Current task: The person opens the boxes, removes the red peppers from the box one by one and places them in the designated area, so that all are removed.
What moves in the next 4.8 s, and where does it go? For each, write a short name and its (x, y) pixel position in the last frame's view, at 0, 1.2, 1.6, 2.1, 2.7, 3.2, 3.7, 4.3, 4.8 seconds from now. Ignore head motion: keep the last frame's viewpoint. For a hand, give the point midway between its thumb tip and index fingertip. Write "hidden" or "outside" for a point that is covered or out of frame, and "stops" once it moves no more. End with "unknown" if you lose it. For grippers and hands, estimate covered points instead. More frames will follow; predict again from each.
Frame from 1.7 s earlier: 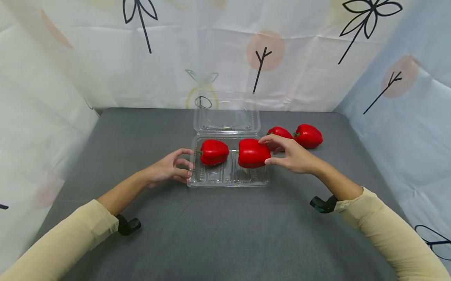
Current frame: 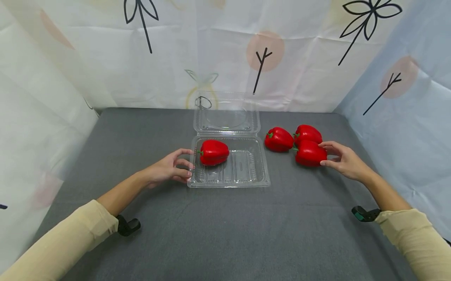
right hand: (320, 155) (310, 147) (290, 140) (251, 142) (226, 150) (220, 152) (217, 153) (218, 153) (222, 154)

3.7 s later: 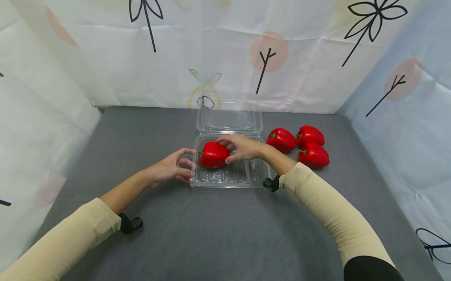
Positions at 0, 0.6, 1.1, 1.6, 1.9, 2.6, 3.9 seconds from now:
red bell pepper: (215, 155) (217, 156) (220, 157) (243, 153) (258, 147) (285, 140) (288, 157)
right hand: (220, 152) (220, 153) (225, 154) (248, 151) (264, 145) (294, 139) (297, 157)

